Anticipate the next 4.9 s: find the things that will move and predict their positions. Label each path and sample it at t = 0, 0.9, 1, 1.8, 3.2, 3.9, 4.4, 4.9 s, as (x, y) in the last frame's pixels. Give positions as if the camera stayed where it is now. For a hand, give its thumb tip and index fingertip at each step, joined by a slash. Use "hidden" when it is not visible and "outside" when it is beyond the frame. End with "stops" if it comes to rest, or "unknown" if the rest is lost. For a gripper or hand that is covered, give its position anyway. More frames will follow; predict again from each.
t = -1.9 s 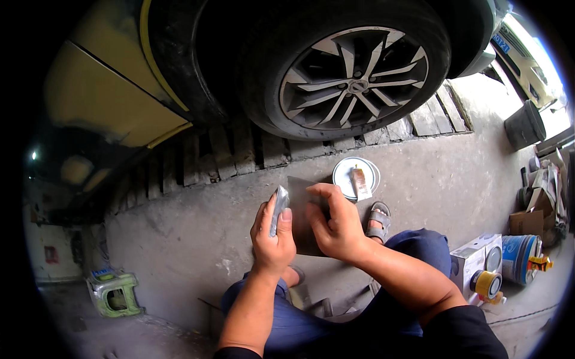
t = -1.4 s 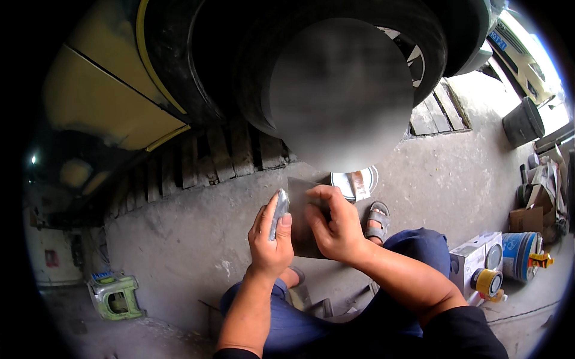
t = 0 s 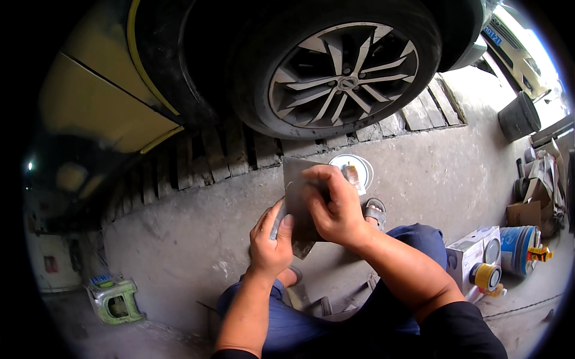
metal putty scraper blade: (281, 223) (293, 239) (299, 244) (257, 228) (287, 240) (257, 246) (282, 257) (277, 253)
dark metal putty scraper blade: (304, 199) (302, 199) (304, 191) (305, 207) (306, 198) (315, 207) (305, 216) (320, 237)
left hand: (286, 216)/(282, 199) (291, 223)/(285, 208) (296, 226)/(290, 211) (245, 207)/(247, 197) (280, 225)/(283, 223) (241, 204)/(256, 224) (297, 226)/(292, 235) (284, 217)/(284, 205)
right hand: (311, 193)/(310, 176) (309, 190)/(308, 172) (310, 183)/(309, 165) (303, 187)/(307, 178) (305, 191)/(312, 193) (310, 193)/(315, 189) (301, 211)/(302, 184) (307, 231)/(306, 215)

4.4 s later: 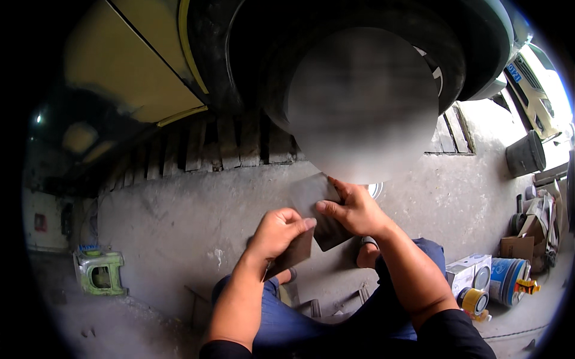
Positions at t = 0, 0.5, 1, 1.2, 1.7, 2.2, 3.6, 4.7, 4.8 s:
metal putty scraper blade: (292, 250) (286, 245) (267, 238) (261, 220) (282, 211) (276, 208) (295, 226) (294, 211) (292, 211)
dark metal putty scraper blade: (321, 213) (332, 234) (332, 211) (337, 198) (318, 217) (314, 217) (320, 209) (291, 236) (295, 234)
left hand: (311, 221)/(304, 229) (300, 211)/(301, 200) (288, 201)/(290, 207) (256, 186)/(277, 197) (264, 195)/(284, 186) (283, 204)/(278, 189) (302, 213)/(298, 199) (260, 203)/(308, 195) (258, 204)/(307, 195)
right hand: (320, 207)/(322, 182) (321, 228)/(321, 212) (334, 198)/(340, 195) (338, 181)/(338, 173) (317, 206)/(328, 198) (314, 204)/(320, 191) (323, 199)/(328, 186) (302, 232)/(301, 216) (305, 222)/(306, 205)

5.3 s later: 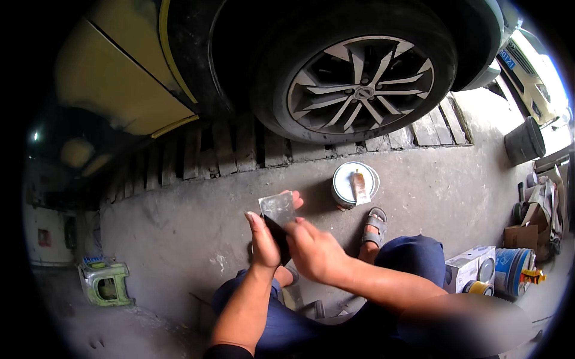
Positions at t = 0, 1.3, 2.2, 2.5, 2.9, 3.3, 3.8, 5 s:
metal putty scraper blade: (280, 215) (293, 229) (269, 217) (284, 224) (298, 232) (296, 241) (276, 239) (279, 277)
dark metal putty scraper blade: (278, 239) (332, 196) (325, 223) (318, 245) (331, 206) (323, 224) (333, 211) (335, 227)
left hand: (246, 212)/(291, 194) (289, 208)/(294, 203) (258, 193)/(263, 191) (269, 197)/(275, 209) (297, 210)/(299, 214) (312, 224)/(303, 221) (269, 197)/(278, 213) (291, 241)/(286, 245)
right hand: (295, 234)/(293, 221) (335, 171)/(339, 160) (325, 209)/(322, 189) (306, 237)/(313, 229) (329, 190)/(333, 201) (316, 217)/(321, 216) (335, 206)/(336, 193) (335, 217)/(342, 210)

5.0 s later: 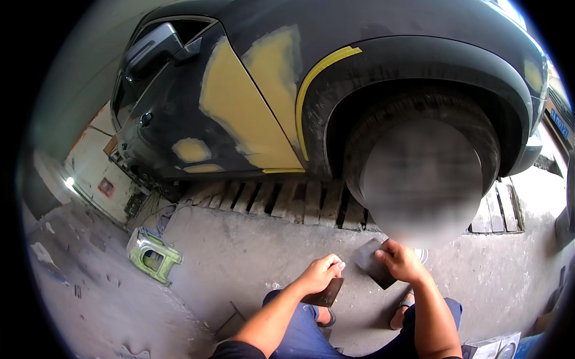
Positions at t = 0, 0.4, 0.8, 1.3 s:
metal putty scraper blade: (325, 290) (341, 292) (316, 271) (332, 274)
dark metal putty scraper blade: (376, 263) (369, 265) (369, 270) (361, 268)
left hand: (343, 266)/(339, 270) (363, 273)/(359, 276) (331, 245)/(333, 253) (354, 252)/(353, 248)
right hand: (377, 255)/(384, 254) (370, 251)/(375, 247) (370, 257)/(373, 250) (361, 266)/(364, 268)

